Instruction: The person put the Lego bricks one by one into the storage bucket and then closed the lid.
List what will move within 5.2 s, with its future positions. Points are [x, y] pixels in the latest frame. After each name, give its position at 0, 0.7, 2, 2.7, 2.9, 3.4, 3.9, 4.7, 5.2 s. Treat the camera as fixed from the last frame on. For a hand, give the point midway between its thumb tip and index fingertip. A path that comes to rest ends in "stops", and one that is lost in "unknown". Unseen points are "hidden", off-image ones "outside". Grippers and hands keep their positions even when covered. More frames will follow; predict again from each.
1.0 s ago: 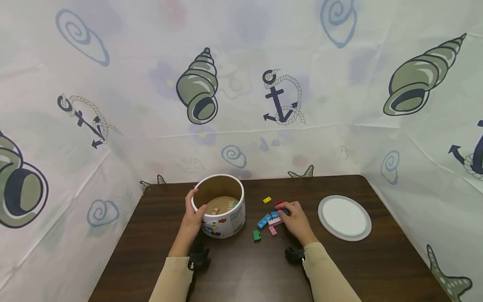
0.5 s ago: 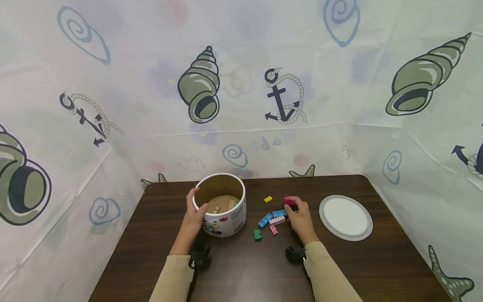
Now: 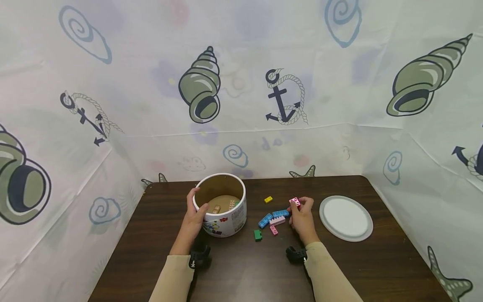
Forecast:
magenta Lego brick: [295, 202] [291, 201] [234, 186] [223, 187] [224, 203] hidden hidden hidden hidden
right hand: [289, 199] [282, 199] [227, 185] [218, 188] [219, 184] [223, 187] [237, 195] [281, 201] [284, 206]

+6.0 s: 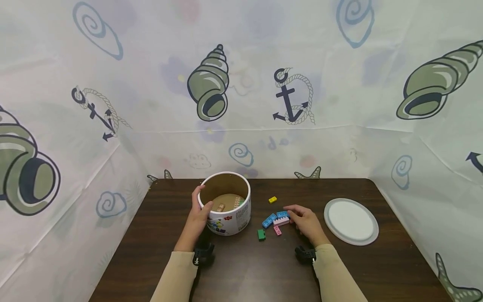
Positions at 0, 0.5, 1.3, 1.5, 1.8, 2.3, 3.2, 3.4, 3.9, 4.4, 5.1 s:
long blue Lego brick: [283, 214] [290, 212] [299, 206] [297, 204] [296, 205] [295, 208] [270, 188] [245, 189] [227, 194] hidden hidden
right hand: [280, 210] [282, 208] [287, 206] [287, 203] [286, 207] [286, 204] [271, 180] [252, 183] [233, 189] [226, 193] [227, 194]

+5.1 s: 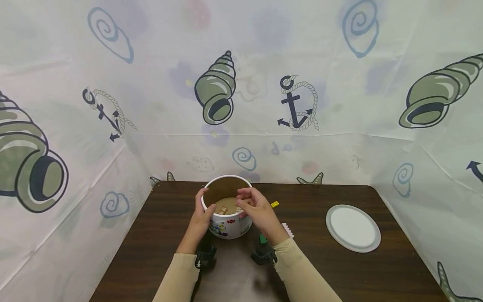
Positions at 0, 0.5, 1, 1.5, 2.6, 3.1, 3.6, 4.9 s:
small yellow Lego brick: [275, 204] [275, 204] [275, 204] [275, 204] [279, 209] [281, 206] [288, 204] [287, 202]
right hand: [231, 197] [252, 190] [271, 191] [268, 197] [271, 206] [275, 209] [279, 204] [282, 199]

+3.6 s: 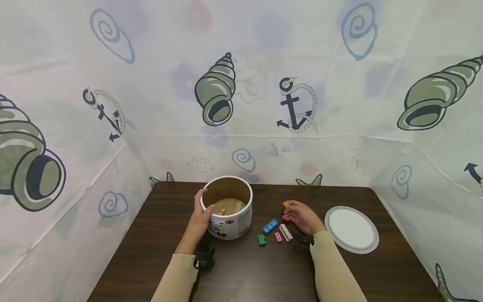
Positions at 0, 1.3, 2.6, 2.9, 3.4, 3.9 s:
right hand: [278, 205] [281, 200] [244, 201] [256, 205] [280, 216] [278, 220]

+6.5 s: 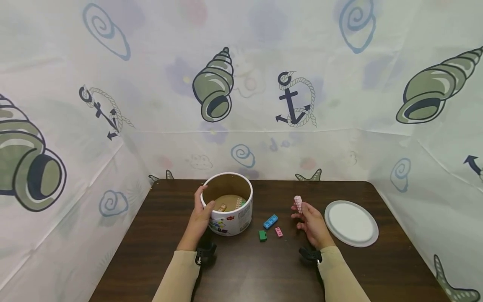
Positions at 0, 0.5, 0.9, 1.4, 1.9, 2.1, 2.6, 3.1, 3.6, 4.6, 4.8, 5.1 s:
long pale pink Lego brick: [298, 204] [288, 191] [263, 184] [234, 202] stops
right hand: [292, 202] [280, 195] [256, 187] [238, 194] [241, 199] [247, 201] [267, 207] [282, 221] [275, 226] [273, 231] [275, 229] [277, 227]

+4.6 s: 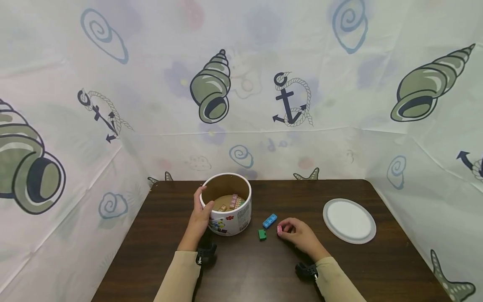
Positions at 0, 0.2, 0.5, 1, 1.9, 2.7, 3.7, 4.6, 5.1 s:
small pink Lego brick: [280, 229] [281, 227] [284, 225] [287, 223] [262, 195] hidden hidden hidden hidden
right hand: [272, 230] [274, 228] [276, 226] [279, 221] [257, 192] [236, 194] [268, 210] [266, 217] [268, 222]

